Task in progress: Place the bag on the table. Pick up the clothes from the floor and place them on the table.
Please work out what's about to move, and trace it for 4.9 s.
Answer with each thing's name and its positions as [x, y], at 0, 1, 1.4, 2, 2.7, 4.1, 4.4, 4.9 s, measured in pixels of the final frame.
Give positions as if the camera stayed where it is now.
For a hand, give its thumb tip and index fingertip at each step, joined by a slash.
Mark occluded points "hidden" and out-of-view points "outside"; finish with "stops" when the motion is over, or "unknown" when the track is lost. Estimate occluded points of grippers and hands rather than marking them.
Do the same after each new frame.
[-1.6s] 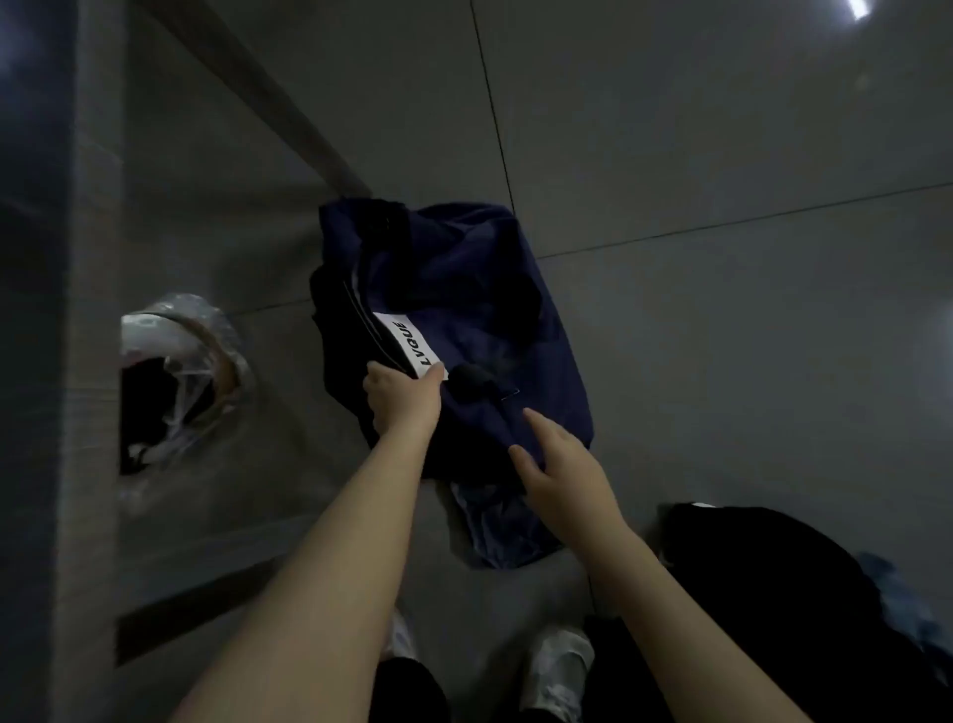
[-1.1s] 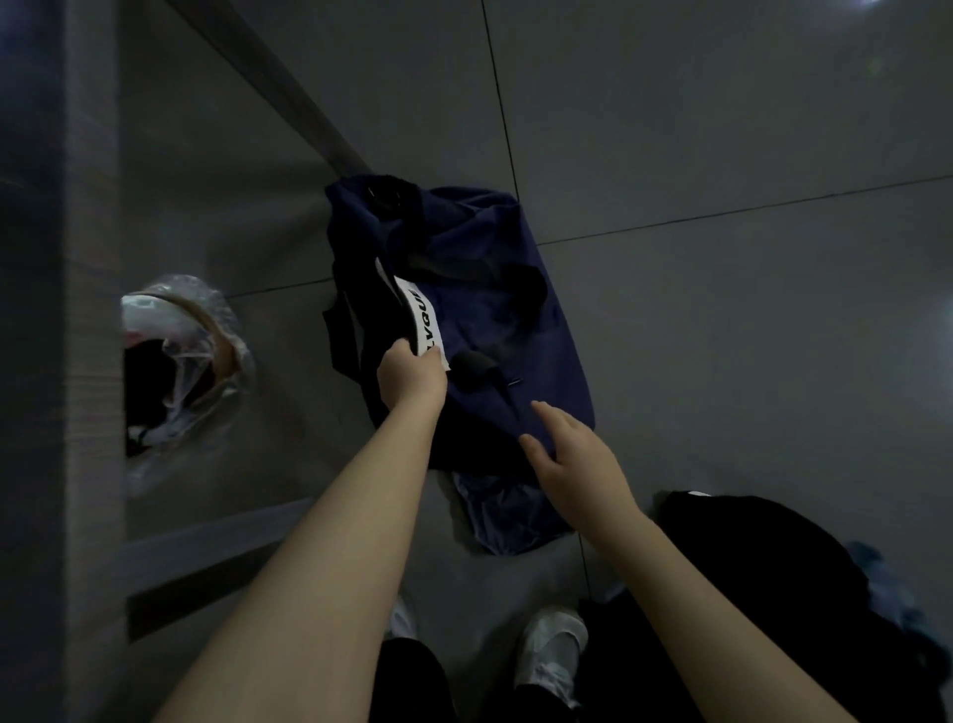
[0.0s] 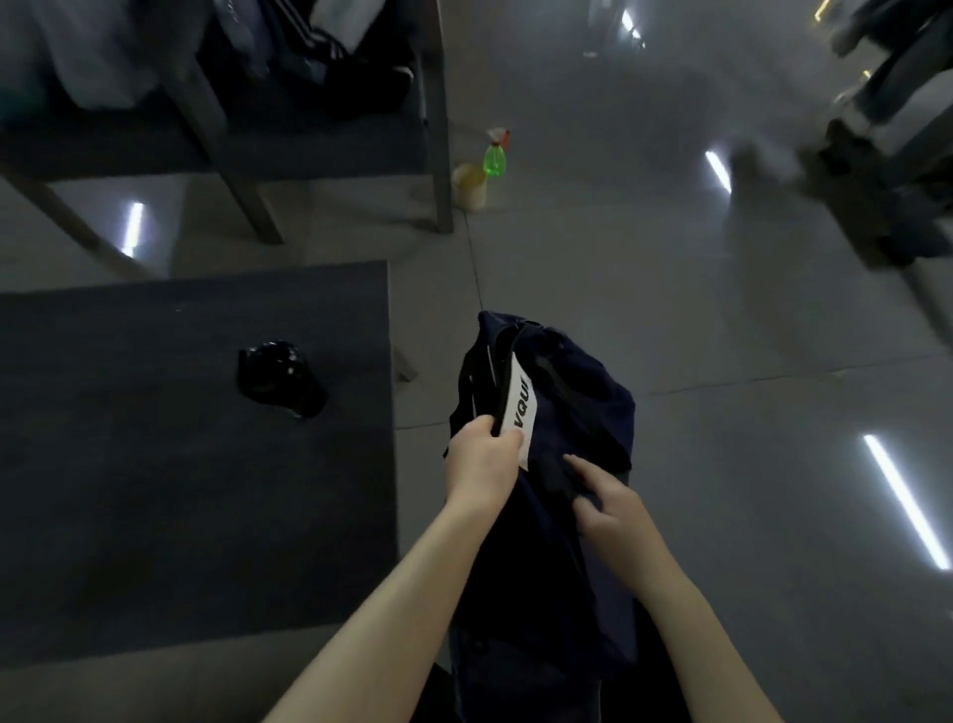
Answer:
navy duffel bag with white label: [548, 470] [234, 532] [173, 456] [175, 379] [134, 382] [185, 358] stops
left hand: [509, 435]/[511, 444] outside outside outside outside outside [597, 698]/[588, 669] [598, 659]/[577, 620]
right hand: [575, 496]/[563, 451] outside/[3, 537] outside outside/[2, 316] outside outside outside [660, 692]/[683, 695]

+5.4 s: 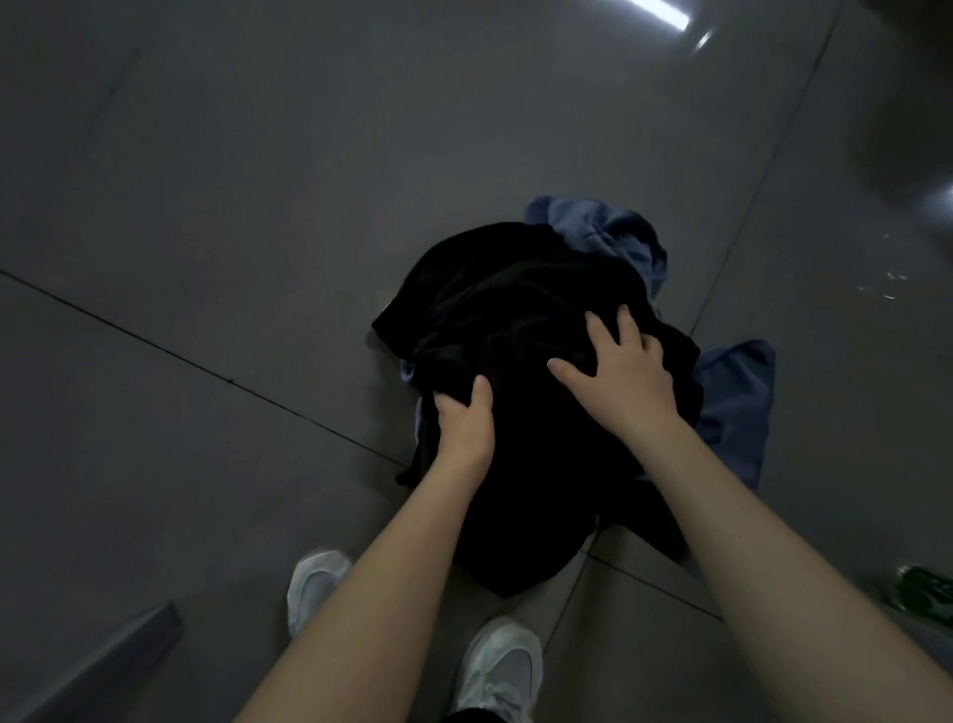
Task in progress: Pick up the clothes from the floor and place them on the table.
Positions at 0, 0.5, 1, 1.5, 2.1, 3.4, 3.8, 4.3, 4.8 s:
black garment with small white logo: [529, 388] [522, 391] [514, 413] [479, 647] hidden hidden hidden hidden hidden
left hand: [476, 373]/[434, 387] [477, 362]/[440, 366] [485, 379]/[469, 370] [437, 441]/[417, 390] unknown
right hand: [551, 356]/[589, 310] [535, 346]/[588, 295] [507, 386]/[512, 363] unknown

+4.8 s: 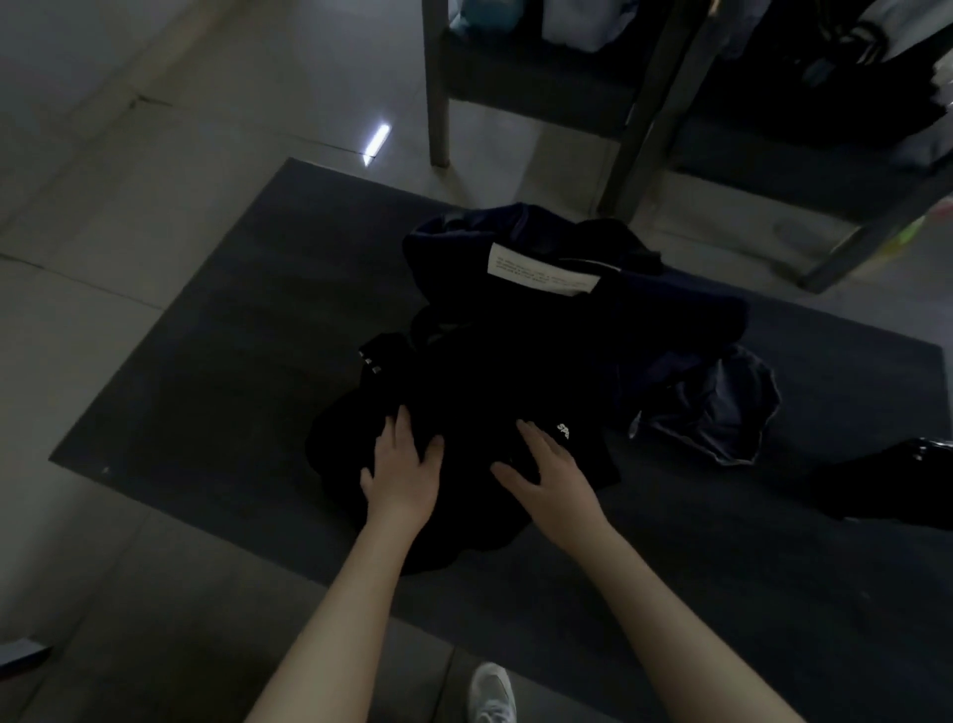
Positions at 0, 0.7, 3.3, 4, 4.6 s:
left hand: [435, 430]/[400, 401] [833, 703]/[804, 687] outside outside outside
right hand: [492, 461]/[519, 414] outside outside outside outside

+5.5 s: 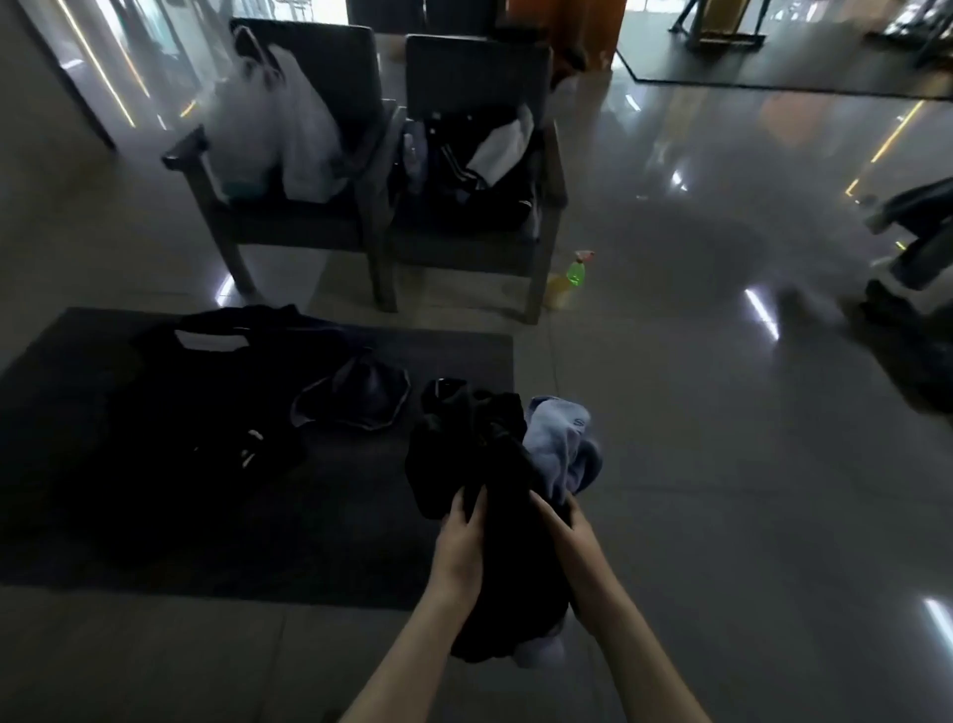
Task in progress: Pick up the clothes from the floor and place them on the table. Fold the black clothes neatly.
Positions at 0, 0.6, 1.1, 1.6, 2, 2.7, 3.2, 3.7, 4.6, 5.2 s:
black garment with white stripes: [499, 514] [306, 390] [337, 430] [347, 431] [343, 428] [344, 470] [346, 499] [348, 514] [352, 505] [352, 502]
light blue garment: [561, 447] [323, 313] [361, 362] [370, 372] [348, 395] stops
left hand: [491, 484]/[491, 479] [278, 345]/[290, 355] [330, 417]/[310, 402] [352, 440]/[332, 415] [337, 431]/[326, 427] [325, 480]/[316, 481] [321, 458]/[289, 430] [336, 494]/[339, 485] [331, 497]/[331, 495] [298, 503]/[303, 496]
right hand: [523, 494]/[525, 476] [307, 357]/[319, 350] [348, 412]/[370, 399] [372, 436]/[390, 411] [368, 436]/[386, 421] [378, 452]/[374, 446] [388, 496]/[408, 467] [370, 487]/[392, 483] [398, 443]/[395, 439] [422, 481]/[418, 472]

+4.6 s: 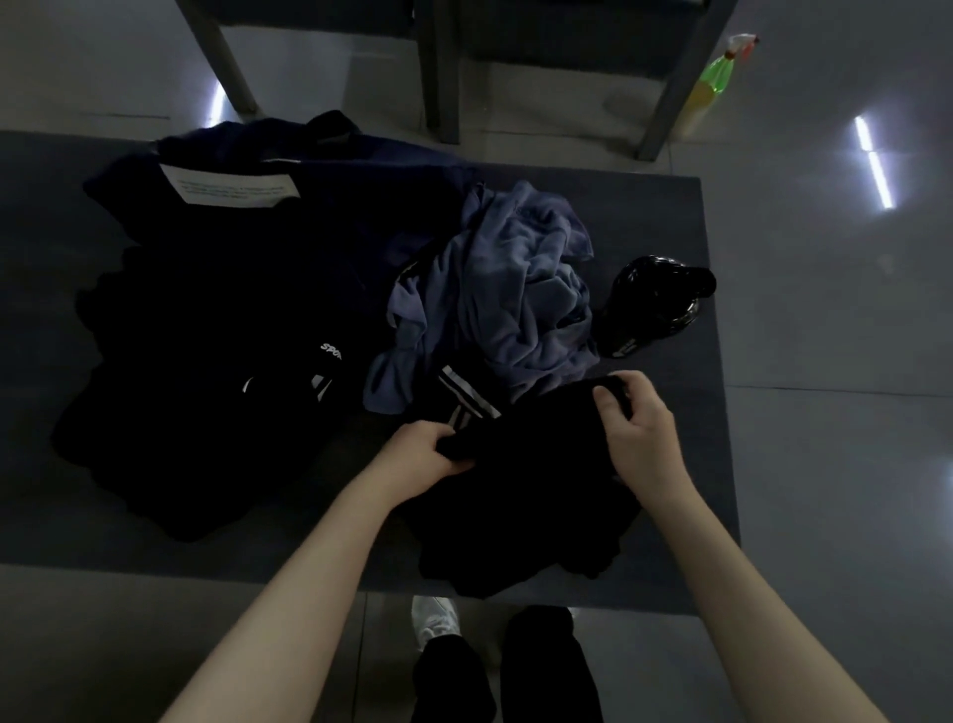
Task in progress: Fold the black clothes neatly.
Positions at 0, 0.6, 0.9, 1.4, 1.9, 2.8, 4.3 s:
black garment with white stripes: [521, 484] [534, 493] [534, 519] [538, 509] [535, 442] [531, 434] [526, 478]
left hand: [473, 460]/[469, 454] [443, 493]/[447, 478] [426, 485]/[396, 498] [386, 441]/[392, 430] [461, 335]/[459, 307] [446, 442]/[446, 423] [514, 523]/[520, 510]
right hand: [595, 386]/[596, 383] [646, 456]/[651, 446] [675, 528]/[666, 504] [708, 500]/[705, 480] [671, 415]/[694, 414] [652, 532]/[654, 535] [629, 553]/[639, 521]

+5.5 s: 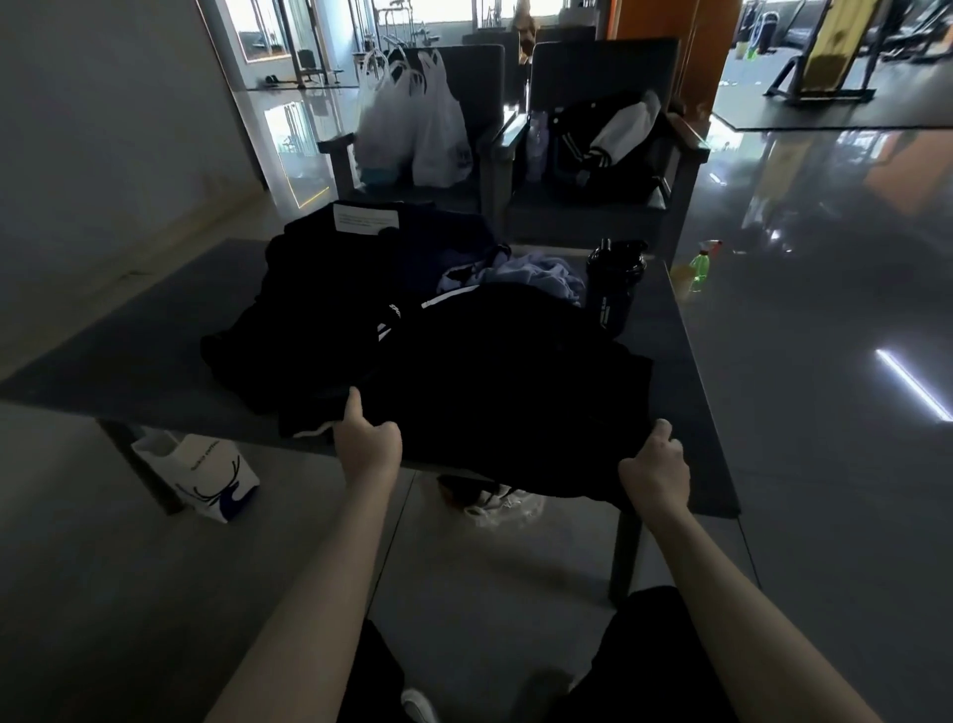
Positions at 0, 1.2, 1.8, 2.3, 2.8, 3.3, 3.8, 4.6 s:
black garment with white stripes: [499, 391] [509, 391] [522, 413] [521, 425] [518, 401] [527, 399] [520, 415] [505, 423]
left hand: [380, 433]/[349, 388] [384, 450]/[390, 425] [359, 449]/[358, 432] [370, 406]/[368, 400] [394, 336]/[388, 331] [450, 311]/[443, 309] [432, 341]/[436, 341] [409, 346]/[401, 321]
right hand: [640, 463]/[659, 428] [674, 483]/[662, 479] [714, 492]/[706, 480] [715, 449]/[717, 452] [692, 401]/[687, 390] [659, 382]/[679, 381] [674, 408]/[672, 395] [665, 377]/[672, 383]

